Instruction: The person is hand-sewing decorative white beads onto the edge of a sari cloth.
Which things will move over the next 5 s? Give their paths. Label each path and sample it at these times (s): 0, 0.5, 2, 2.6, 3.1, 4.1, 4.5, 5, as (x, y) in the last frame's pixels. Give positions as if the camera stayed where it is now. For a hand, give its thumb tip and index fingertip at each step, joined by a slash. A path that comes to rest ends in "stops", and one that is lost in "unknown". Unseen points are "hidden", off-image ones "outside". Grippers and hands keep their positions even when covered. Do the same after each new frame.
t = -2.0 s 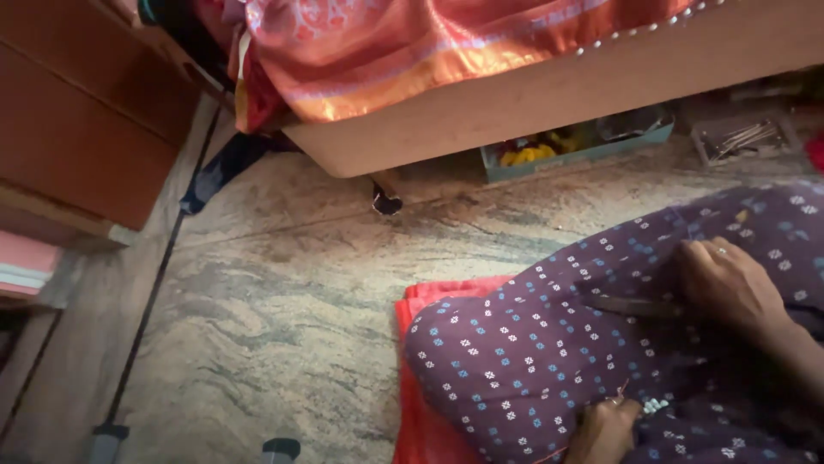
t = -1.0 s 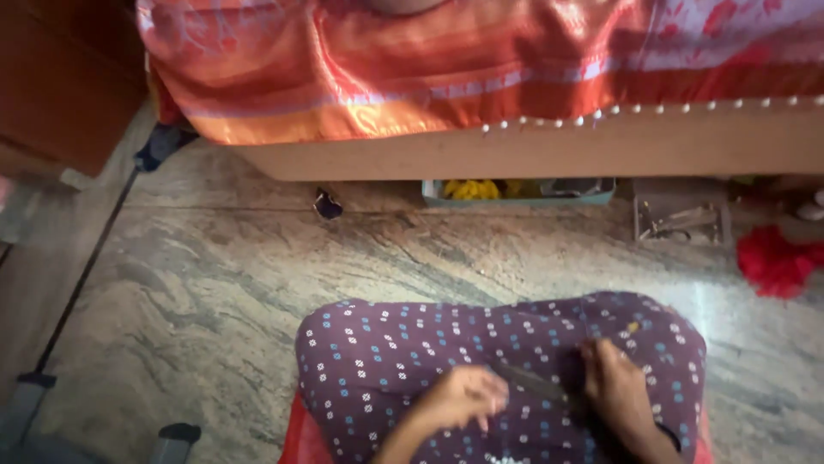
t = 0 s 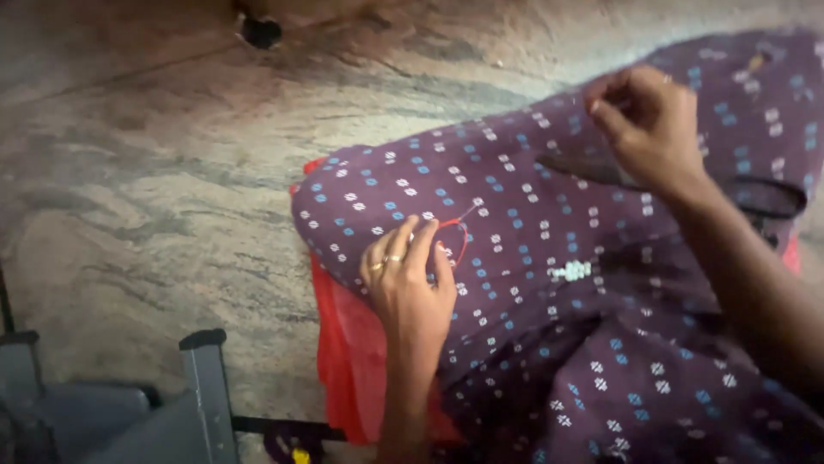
needle with red thread: (457, 223) (571, 156) stops
needle with purple thread: (590, 103) (550, 103) (487, 130) (514, 36) outside outside outside outside
white bead: hidden hidden (468, 121) outside outside hidden hidden hidden
left hand: (437, 244)/(430, 220) (535, 282)/(544, 263) (456, 130)/(454, 108) (517, 42)/(501, 7) outside outside outside outside
right hand: (596, 106)/(596, 102) (557, 102)/(559, 100) (505, 135)/(505, 128) (526, 34)/(520, 25) outside outside outside outside

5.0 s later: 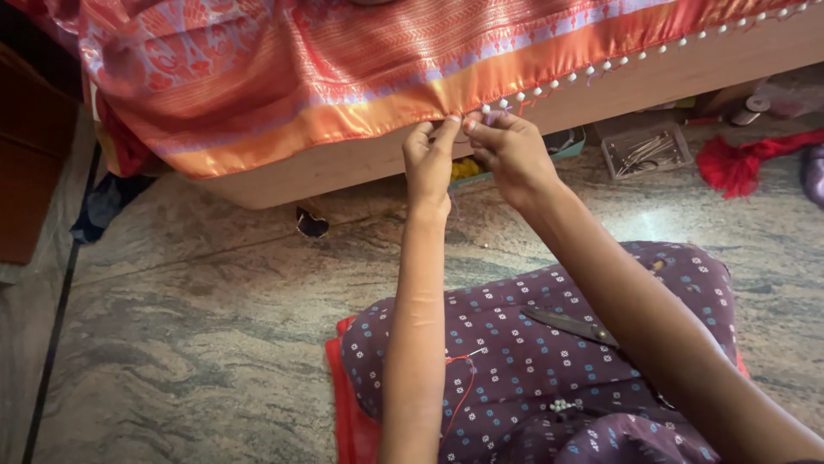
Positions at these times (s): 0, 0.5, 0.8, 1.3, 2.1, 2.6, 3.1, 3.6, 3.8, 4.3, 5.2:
needle with purple thread: (462, 124) (465, 112) (472, 181) (509, 212) (599, 226) (614, 234) (562, 198) (487, 163) (487, 163) (486, 165) (492, 165)
white bead: hidden hidden (475, 130) (476, 138) (495, 127) (495, 136) (503, 164) (510, 179) (511, 179) (512, 178) (517, 175)
left hand: (453, 116)/(459, 119) (460, 112)/(460, 113) (460, 147)/(465, 146) (467, 144)/(474, 138) (479, 135)/(483, 128) (476, 143)/(477, 138) (474, 168)/(474, 165) (475, 184)/(468, 183) (475, 184)/(469, 183) (473, 186)/(469, 186) (478, 169)/(479, 161)
right hand: (471, 125)/(474, 121) (474, 113)/(475, 102) (477, 186)/(481, 180) (521, 214)/(521, 227) (616, 220)/(615, 231) (633, 228)/(627, 234) (583, 208)/(576, 196) (502, 161)/(499, 154) (502, 158)/(497, 151) (502, 159)/(496, 154) (506, 169)/(500, 151)

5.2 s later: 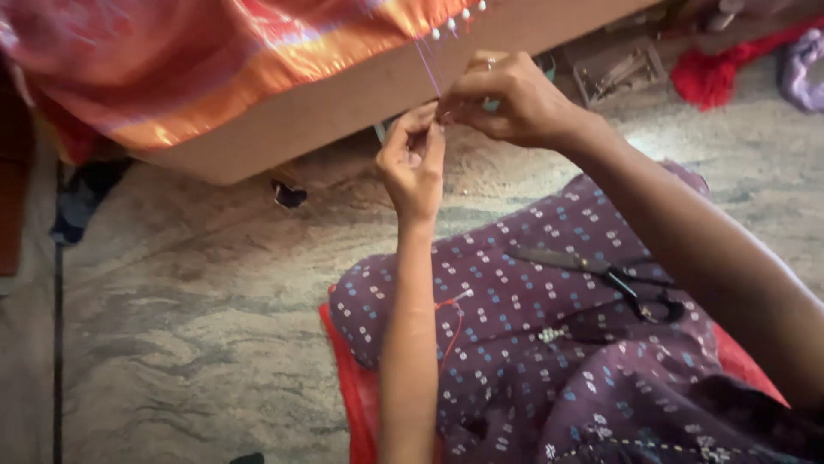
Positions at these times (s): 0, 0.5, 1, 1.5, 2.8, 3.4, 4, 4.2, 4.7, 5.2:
needle with purple thread: (440, 116) (497, 217) (442, 107) (453, 96) (437, 76) (441, 84) (432, 96) (435, 100) (431, 96) (418, 72)
white bead: (440, 126) (418, 74) stops
left hand: (433, 123)/(432, 113) (423, 97)/(423, 96) (434, 119)/(439, 118) (431, 112)/(438, 117) (429, 84)/(425, 76) (431, 87)/(433, 78) (427, 98)/(427, 105) (432, 102)/(432, 110) (426, 97)/(427, 108) (403, 70)/(430, 77)
right hand: (456, 117)/(445, 99) (511, 243)/(510, 244) (452, 111)/(446, 105) (461, 98)/(463, 90) (446, 73)/(443, 74) (447, 88)/(444, 76) (464, 76)/(458, 86) (465, 79)/(460, 85) (457, 78)/(451, 83) (452, 102)/(426, 70)

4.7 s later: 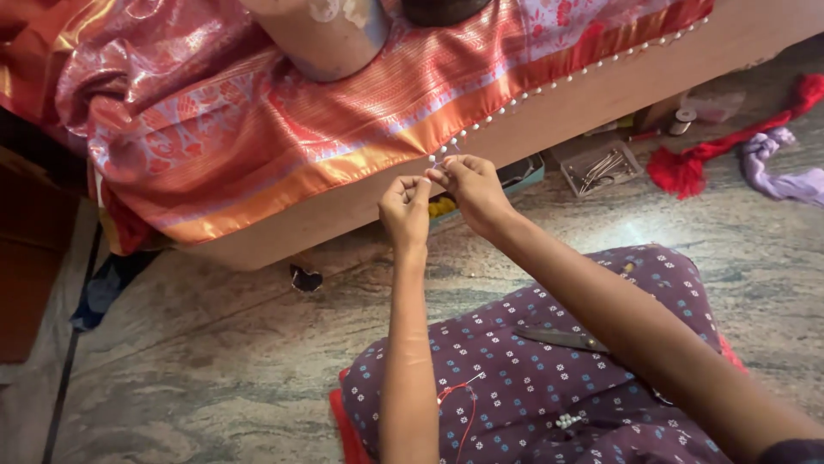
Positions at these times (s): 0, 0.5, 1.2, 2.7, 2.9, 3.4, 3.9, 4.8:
black-handled scissors: (597, 344) (597, 344) (597, 344) (597, 344) (597, 344) (597, 344) (592, 336) (576, 283)
needle with purple thread: (427, 175) (420, 157) (438, 165) (424, 160) (424, 163) (447, 187) (398, 160) (401, 164)
left hand: (424, 176)/(425, 185) (407, 157)/(428, 161) (434, 168)/(432, 161) (423, 166)/(421, 171) (422, 168)/(423, 174) (394, 167)/(395, 166) stops
right hand: (448, 160)/(443, 164) (449, 178)/(427, 156) (441, 159)/(440, 163) (434, 143)/(433, 145) (440, 145)/(441, 146) (473, 242)/(475, 235) (658, 371)/(628, 350) (622, 331)/(624, 299)

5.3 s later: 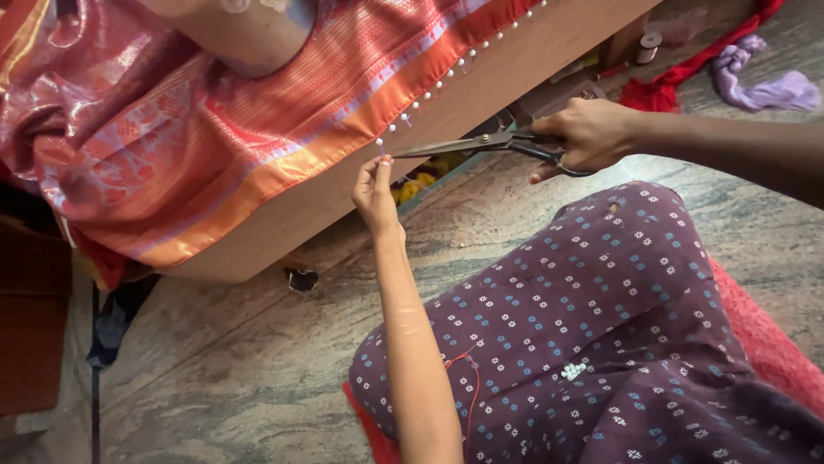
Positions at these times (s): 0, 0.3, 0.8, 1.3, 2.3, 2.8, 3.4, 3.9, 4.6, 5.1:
black-handled scissors: (497, 139) (481, 134) (487, 139) (618, 269) (617, 332) stops
needle with purple thread: (384, 155) (383, 155) (384, 163) (376, 169) (477, 297) (554, 237) (564, 224) (492, 299) (484, 294) (486, 294)
left hand: (383, 162)/(385, 158) (384, 160)/(389, 158) (383, 165)/(386, 164) (387, 160)/(379, 157) (418, 245)/(421, 246) (553, 357)/(557, 362) (611, 402)/(618, 397) (469, 290)/(475, 279) stops
right hand: (536, 182)/(557, 151) (523, 170)/(548, 142) (535, 172)/(555, 147) (670, 302)/(656, 280) (491, 287)/(484, 283) (567, 218)/(565, 219) (571, 206)/(569, 205) (510, 285)/(505, 280) (503, 288)/(505, 288) (505, 287)/(508, 287)

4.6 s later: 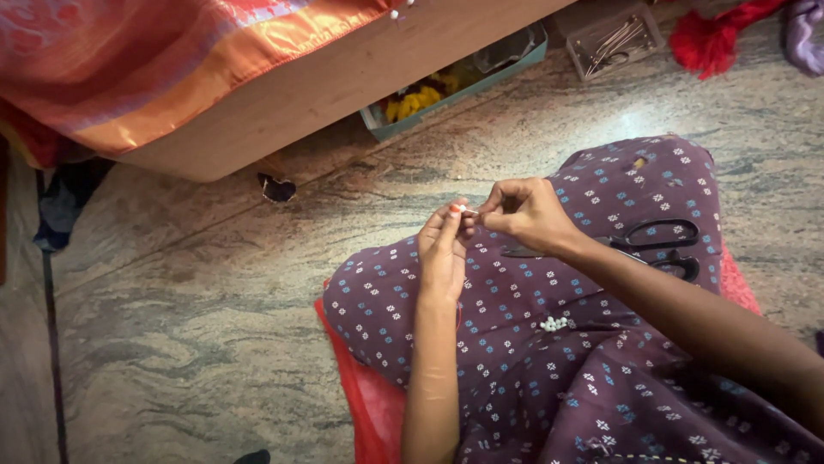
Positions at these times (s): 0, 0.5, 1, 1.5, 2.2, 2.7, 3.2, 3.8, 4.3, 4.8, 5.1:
needle with red thread: (460, 307) (460, 307) (460, 307) (460, 307) (460, 307) (445, 268) (420, 157) (388, 68) (369, 64) (352, 55) (347, 54)
needle with purple thread: (471, 211) (471, 209) (475, 217) (464, 225) (456, 303) (474, 368) stops
white bead: (462, 208) (463, 209) (473, 217) (486, 241) (462, 343) (460, 345) (460, 345) hidden hidden hidden hidden
left hand: (454, 211)/(462, 204) (455, 212)/(465, 206) (470, 217)/(473, 211) (479, 236)/(478, 230) (467, 347)/(463, 344) (449, 312)/(448, 311) (377, 258)/(383, 258) (381, 61)/(385, 83) (380, 64)/(381, 88) (372, 59)/(368, 82) (368, 58)/(364, 82)
right hand: (486, 218)/(488, 218) (488, 218)/(491, 218) (489, 221)/(490, 219) (492, 215)/(489, 213) (505, 269)/(503, 259) (473, 259)/(470, 252) (484, 133)/(484, 132) (434, 87)/(427, 77) (408, 72)/(407, 67) (395, 62)/(396, 56) (394, 62)/(394, 57)

